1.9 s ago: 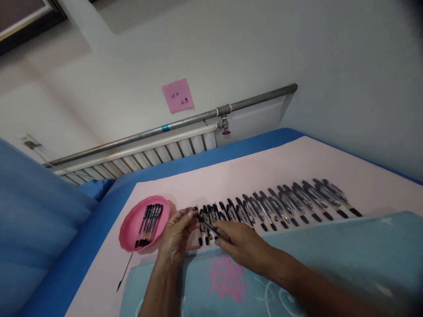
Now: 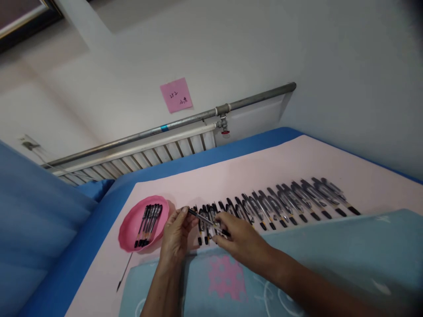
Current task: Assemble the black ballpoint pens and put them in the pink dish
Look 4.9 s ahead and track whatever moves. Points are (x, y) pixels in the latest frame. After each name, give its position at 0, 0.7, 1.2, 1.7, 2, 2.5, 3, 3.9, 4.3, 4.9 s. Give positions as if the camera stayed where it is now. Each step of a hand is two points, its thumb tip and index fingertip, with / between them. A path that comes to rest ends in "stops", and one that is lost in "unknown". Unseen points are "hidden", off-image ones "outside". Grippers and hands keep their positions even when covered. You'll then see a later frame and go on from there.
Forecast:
black ballpoint pen with clear barrel: (208, 221) (207, 220) (206, 220) (207, 220) (208, 222) (210, 208) (208, 212) (207, 216) (174, 204) (156, 217)
clear pen cap with black clip: hidden hidden hidden hidden hidden (192, 216) (186, 210) (193, 206) (162, 192) hidden
left hand: (189, 208)/(186, 209) (188, 208)/(185, 209) (187, 208)/(185, 209) (188, 209)/(186, 210) (190, 209)/(187, 210) (188, 209)/(188, 207) (188, 213)/(187, 213) (198, 210)/(194, 210) (170, 202)/(167, 199) (159, 209)/(158, 209)
right hand: (217, 232)/(216, 227) (219, 226)/(218, 227) (217, 228)/(215, 225) (218, 226)/(218, 230) (217, 228)/(219, 234) (220, 215)/(221, 222) (220, 219)/(219, 225) (218, 225)/(219, 230) (212, 226)/(209, 220) (216, 229)/(212, 232)

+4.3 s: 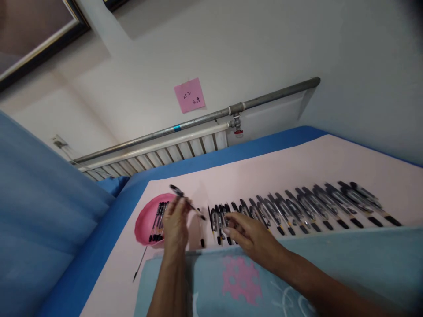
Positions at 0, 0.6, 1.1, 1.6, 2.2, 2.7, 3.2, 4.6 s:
black ballpoint pen with clear barrel: (188, 203) (170, 214) (171, 219) stops
black ballpoint pen with clear barrel: (201, 227) (201, 227) (201, 227) (224, 217) (227, 212) (226, 212) (225, 215) (222, 228)
thin black ink refill: (210, 221) (210, 221) (210, 221) (210, 221) (210, 221) (206, 223) (195, 206) (197, 207)
left hand: (184, 200)/(181, 197) (173, 207)/(171, 207) (202, 221)/(199, 226) (223, 218)/(224, 220) (209, 225)/(206, 225) (208, 225)/(204, 228) (201, 215)/(199, 218) (205, 213)/(207, 209)
right hand: (227, 227)/(223, 220) (231, 230)/(227, 233) (232, 229)/(229, 234) (228, 230)/(226, 228) (233, 224)/(228, 220) (233, 224)/(228, 220) (233, 226)/(228, 223) (232, 234)/(230, 238)

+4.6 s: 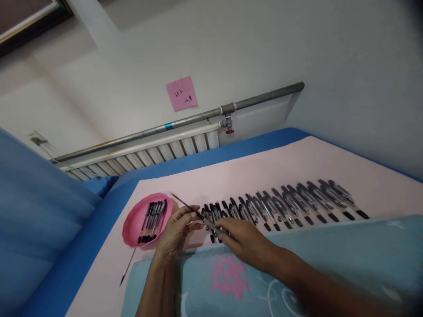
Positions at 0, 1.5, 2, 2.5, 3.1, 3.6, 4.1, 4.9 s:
black ballpoint pen with clear barrel: (211, 226) (213, 225) (216, 222) (210, 223) (210, 215) (212, 218) (211, 214) (215, 221)
left hand: (195, 212)/(197, 208) (190, 210)/(189, 209) (197, 210)/(196, 209) (191, 206)/(189, 205) (189, 205)/(188, 204) (190, 205)/(189, 205) (191, 205)/(189, 205) (198, 207)/(196, 209)
right hand: (222, 232)/(219, 237) (225, 232)/(221, 236) (225, 229)/(220, 229) (221, 237)/(217, 226) (223, 221)/(221, 227) (223, 226)/(220, 223) (222, 220)/(220, 224) (222, 227)/(221, 227)

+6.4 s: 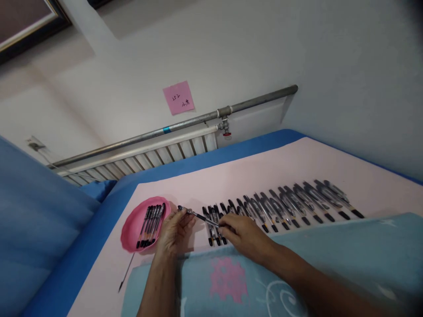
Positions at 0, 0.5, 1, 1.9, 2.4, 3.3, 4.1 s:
black ballpoint pen with clear barrel: (211, 222) (209, 217) (146, 221) hidden hidden hidden hidden
black ballpoint pen with clear barrel: (208, 228) (208, 228) (208, 228) (208, 228) (208, 228) (218, 211) (215, 216)
clear pen cap with black clip: (185, 210) (200, 205) (149, 208) hidden hidden hidden hidden
thin black ink refill: hidden hidden hidden hidden hidden (207, 223) (186, 212)
left hand: (187, 210)/(184, 210) (210, 213)/(210, 210) (149, 215)/(149, 214) (205, 219)/(202, 223) (203, 225)/(199, 226) (209, 223)/(207, 227) (193, 216)/(191, 221)
right hand: (222, 226)/(221, 231) (218, 225)/(217, 228) (220, 226)/(217, 230) (227, 215)/(222, 217) (228, 217)/(222, 220) (226, 222)/(219, 215) (226, 227)/(219, 223)

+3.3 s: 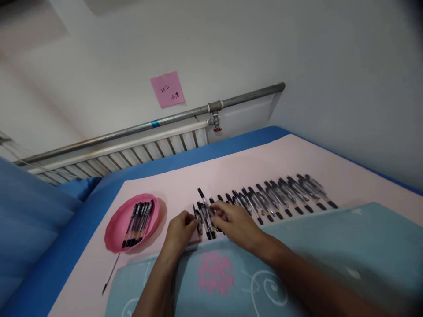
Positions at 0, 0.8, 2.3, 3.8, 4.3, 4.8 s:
black ballpoint pen with clear barrel: (207, 206) (204, 212) (204, 213) (201, 221) (198, 216) (197, 216)
thin black ink refill: (196, 218) (174, 208) (196, 206) hidden hidden hidden
left hand: (198, 219)/(196, 223) (182, 212)/(179, 217) (194, 219)/(192, 220) (185, 207)/(185, 207) (176, 205)/(175, 204) (176, 205)/(174, 205)
right hand: (215, 217)/(207, 210) (214, 222)/(207, 219) (212, 221)/(203, 215) (213, 229)/(211, 231) (209, 222)/(208, 225) (210, 224)/(207, 221)

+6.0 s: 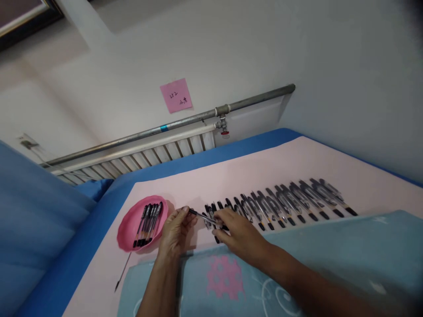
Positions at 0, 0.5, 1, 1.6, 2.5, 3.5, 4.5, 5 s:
black ballpoint pen with clear barrel: (208, 219) (218, 203) (215, 206) (206, 216) (141, 215) hidden hidden hidden
black ballpoint pen with clear barrel: hidden (212, 224) (212, 224) (212, 224) (212, 224) (212, 224) (220, 204) (219, 206)
clear pen cap with black clip: (206, 221) (206, 221) (201, 223) (177, 205) (135, 199) hidden hidden hidden
thin black ink refill: hidden hidden hidden hidden hidden hidden (206, 221) (188, 229)
left hand: (189, 208)/(186, 209) (204, 214)/(201, 215) (201, 228)/(198, 227) (177, 207)/(177, 207) (139, 202)/(136, 200) (210, 216)/(207, 217) (212, 224)/(209, 227) (190, 227)/(188, 228)
right hand: (218, 227)/(214, 222) (229, 207)/(226, 210) (227, 210)/(225, 212) (222, 222)/(219, 225) (217, 223)/(214, 224) (228, 208)/(224, 210) (228, 213)/(221, 209) (226, 215)/(220, 213)

